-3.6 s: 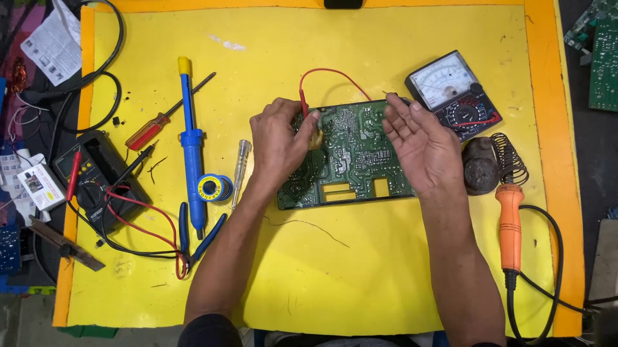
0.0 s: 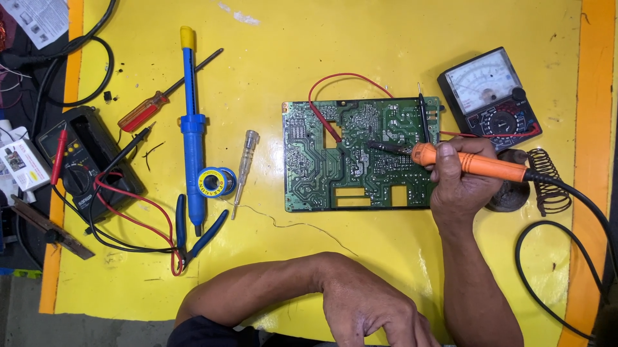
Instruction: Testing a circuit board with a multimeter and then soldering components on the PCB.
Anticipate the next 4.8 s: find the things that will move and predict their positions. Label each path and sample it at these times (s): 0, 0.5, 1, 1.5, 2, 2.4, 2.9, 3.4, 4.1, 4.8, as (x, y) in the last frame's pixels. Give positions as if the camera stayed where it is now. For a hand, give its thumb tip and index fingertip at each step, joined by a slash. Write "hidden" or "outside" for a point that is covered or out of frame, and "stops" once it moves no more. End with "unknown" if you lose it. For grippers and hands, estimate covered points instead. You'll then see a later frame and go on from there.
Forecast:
orange soldering iron: (464, 162) (458, 168) (460, 170) (457, 169) (458, 169) (455, 172) (457, 172) (451, 171) stops
right hand: (448, 144)/(451, 152) (440, 152)/(445, 156) (441, 150)/(441, 155) (438, 150)/(440, 155) (442, 151)/(443, 156) (438, 152)/(440, 157) stops

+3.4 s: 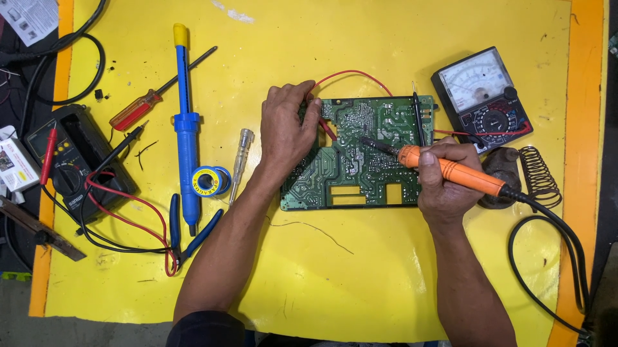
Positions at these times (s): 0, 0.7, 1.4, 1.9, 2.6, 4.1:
orange soldering iron: (445, 169) (445, 169) (446, 168) (444, 167) (437, 170) (432, 168)

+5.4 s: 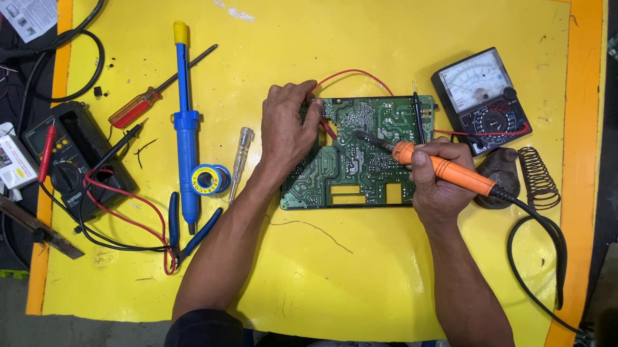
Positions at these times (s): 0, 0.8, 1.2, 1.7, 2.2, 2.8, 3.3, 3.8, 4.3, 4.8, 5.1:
orange soldering iron: (437, 167) (448, 151) (447, 149) (444, 154) (463, 155) (456, 153) (463, 156) (465, 155) (467, 148) (460, 152) (460, 147)
left hand: (317, 102)/(315, 85) (313, 98)/(313, 82) (283, 94)/(293, 68) (282, 94)/(294, 70) (285, 100)/(296, 72) (285, 103)/(298, 75) (285, 103)/(298, 75) (288, 99)/(300, 76) (289, 100)/(302, 79) (293, 96)/(306, 82) (296, 96)/(309, 85)
right hand: (421, 151)/(425, 150) (428, 133)/(428, 136) (417, 135)/(424, 133) (418, 139)/(424, 136) (441, 136)/(440, 142) (434, 136)/(434, 141) (441, 138)/(442, 143) (441, 138)/(442, 145) (446, 133)/(444, 141) (437, 135)/(436, 144) (436, 134)/(435, 140)

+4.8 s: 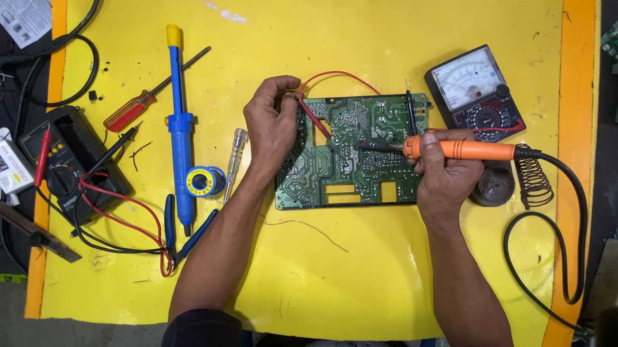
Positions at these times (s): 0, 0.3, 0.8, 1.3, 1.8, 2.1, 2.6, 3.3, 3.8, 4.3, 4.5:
orange soldering iron: (452, 149) (452, 145) (453, 142) (432, 160) (433, 162) (432, 163) (433, 165) (432, 164) (427, 165) stops
right hand: (429, 133)/(428, 142) (428, 132)/(427, 138) (426, 129)/(425, 135) (405, 147)/(407, 147) (406, 148)/(409, 148) (405, 149)/(407, 148) (405, 151)/(406, 150) (404, 150)/(407, 149) (398, 149)/(403, 145) stops

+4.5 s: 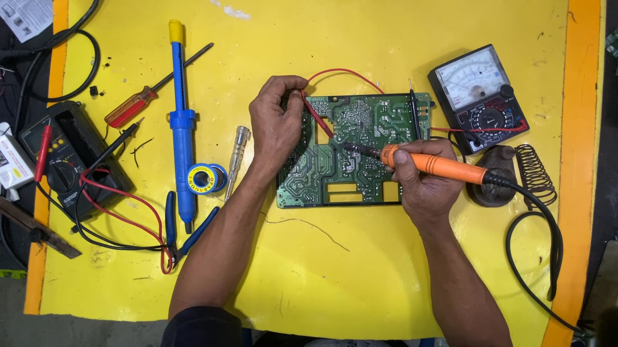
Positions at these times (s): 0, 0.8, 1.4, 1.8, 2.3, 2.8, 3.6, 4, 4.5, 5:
orange soldering iron: (428, 164) (444, 160) (439, 167) (436, 167) (442, 164) (434, 165) (442, 165) (442, 163) (457, 161) (455, 161)
left hand: (294, 93)/(307, 85) (301, 93)/(303, 95) (301, 93)/(305, 93) (302, 92)/(305, 93) (313, 95)/(310, 93) stops
right hand: (401, 150)/(405, 146) (420, 147)/(425, 142) (415, 148)/(418, 148) (413, 148)/(415, 148) (418, 147)/(421, 147) (410, 148)/(415, 146) (418, 147)/(421, 150) (418, 146)/(421, 148) (434, 142)/(433, 147) (430, 141)/(431, 147)

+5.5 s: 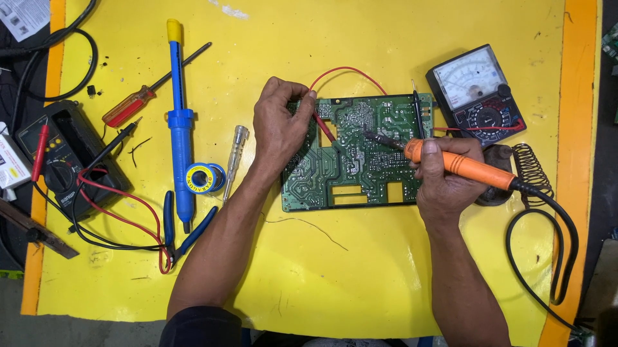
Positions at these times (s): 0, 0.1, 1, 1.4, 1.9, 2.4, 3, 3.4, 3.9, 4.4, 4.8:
orange soldering iron: (453, 163) (447, 163) (468, 159) (467, 159) (465, 159) (466, 159) (463, 163) (457, 161) (456, 161) (458, 161) (472, 162)
right hand: (430, 144)/(431, 149) (426, 145)/(427, 150) (449, 139)/(448, 144) (446, 137)/(447, 143) (443, 136)/(444, 143) (443, 136)/(443, 143) (440, 141)/(440, 148) (436, 142)/(436, 147) (434, 139)/(435, 145) (436, 139)/(437, 145) (453, 138)/(451, 148)

